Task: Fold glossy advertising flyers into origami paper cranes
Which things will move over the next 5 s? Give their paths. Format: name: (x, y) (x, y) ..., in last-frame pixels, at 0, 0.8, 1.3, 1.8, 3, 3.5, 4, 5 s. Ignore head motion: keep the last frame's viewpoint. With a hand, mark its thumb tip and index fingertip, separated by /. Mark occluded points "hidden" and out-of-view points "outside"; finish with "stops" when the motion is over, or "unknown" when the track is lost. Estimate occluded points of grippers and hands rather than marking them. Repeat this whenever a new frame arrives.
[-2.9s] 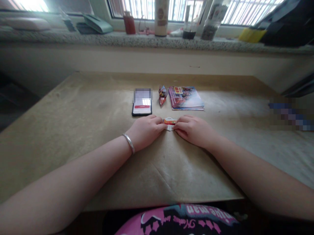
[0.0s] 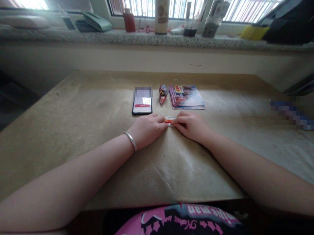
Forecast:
right hand: (174, 125)/(172, 126) (175, 125)/(173, 127) (174, 127)/(172, 127) (176, 128)/(173, 129) (186, 127)/(181, 129) (182, 124)/(179, 126) (181, 127)/(176, 127) (177, 128)/(171, 126)

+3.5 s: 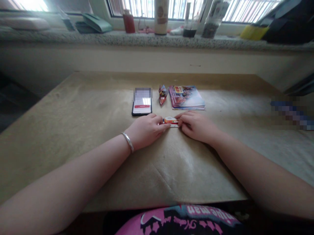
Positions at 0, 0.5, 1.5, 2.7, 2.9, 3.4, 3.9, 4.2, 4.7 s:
left hand: (164, 130)/(169, 126) (163, 129)/(167, 126) (164, 134)/(170, 125) (163, 129)/(161, 130) (163, 129)/(163, 130) (167, 129)/(161, 129) (166, 126)/(162, 129) (166, 126)/(161, 128) (165, 129)/(167, 129)
right hand: (182, 125)/(179, 127) (180, 128)/(175, 128) (176, 129)/(171, 126) (173, 131)/(171, 129) (171, 132)/(170, 129) (172, 129)/(172, 130) (170, 127)/(172, 129) (170, 126)/(174, 129) (174, 128)/(173, 128)

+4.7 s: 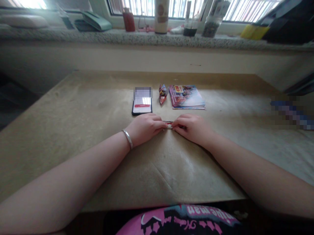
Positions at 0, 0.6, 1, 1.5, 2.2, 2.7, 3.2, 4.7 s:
left hand: (165, 128)/(167, 128) (165, 127)/(168, 128) (166, 127)/(169, 127) (166, 128)/(166, 128) (166, 128)/(166, 128) (165, 129)/(166, 128) (163, 131)/(165, 130) (159, 130)/(160, 130)
right hand: (175, 128)/(173, 128) (174, 127)/(173, 128) (175, 126)/(173, 127) (174, 125)/(174, 128) (174, 127)/(174, 128) (176, 128)/(173, 129) (177, 129)/(175, 129) (183, 127)/(180, 129)

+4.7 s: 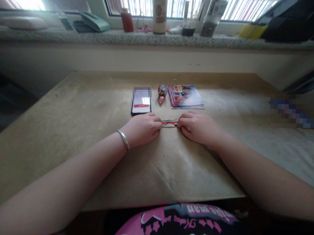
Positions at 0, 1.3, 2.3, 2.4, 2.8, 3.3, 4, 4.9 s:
left hand: (158, 129)/(160, 130) (166, 123)/(163, 125) (165, 122)/(164, 122) (165, 122)/(164, 121) (162, 124)/(164, 124) (166, 124)/(163, 126) stops
right hand: (182, 127)/(179, 129) (172, 121)/(170, 122) (171, 122)/(170, 122) (171, 122)/(171, 121) (173, 124)/(174, 123) (171, 125)/(173, 126) (178, 126)/(176, 125) (174, 125)/(178, 126)

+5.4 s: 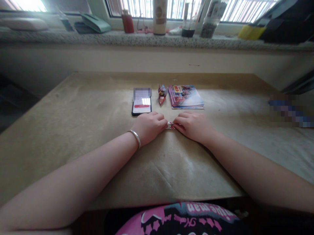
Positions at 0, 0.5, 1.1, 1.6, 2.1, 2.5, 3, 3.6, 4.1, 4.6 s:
left hand: (166, 126)/(161, 127) (164, 126)/(161, 126) (164, 125)/(163, 126) (166, 130)/(166, 127) (165, 124)/(164, 126) (165, 124)/(163, 126) (165, 126)/(167, 125) (166, 127)/(168, 125) (166, 129)/(168, 127) (165, 127)/(170, 125)
right hand: (173, 125)/(177, 126) (183, 124)/(183, 126) (175, 124)/(176, 127) (179, 120)/(178, 124) (177, 120)/(175, 123) (175, 122)/(174, 123) (175, 123)/(174, 125) (172, 124)/(174, 125) (173, 124)/(173, 125) (176, 127)/(175, 128)

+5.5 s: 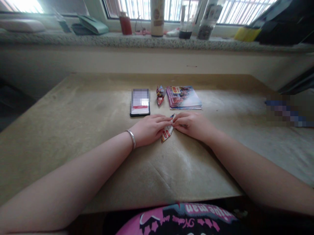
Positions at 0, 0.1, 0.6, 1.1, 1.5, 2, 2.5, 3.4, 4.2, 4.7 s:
left hand: (165, 129)/(174, 126) (165, 129)/(173, 125) (165, 131)/(169, 126) (167, 133)/(169, 126) (166, 132)/(167, 128) (165, 133)/(165, 130) (164, 129)/(165, 128) (166, 129)/(163, 129) (165, 127)/(162, 128) (164, 124)/(164, 125)
right hand: (175, 127)/(173, 129) (174, 127)/(172, 129) (175, 124)/(172, 125) (176, 122)/(170, 119) (174, 129)/(174, 128) (175, 132)/(173, 130) (173, 130)/(171, 129) (174, 127)/(172, 128) stops

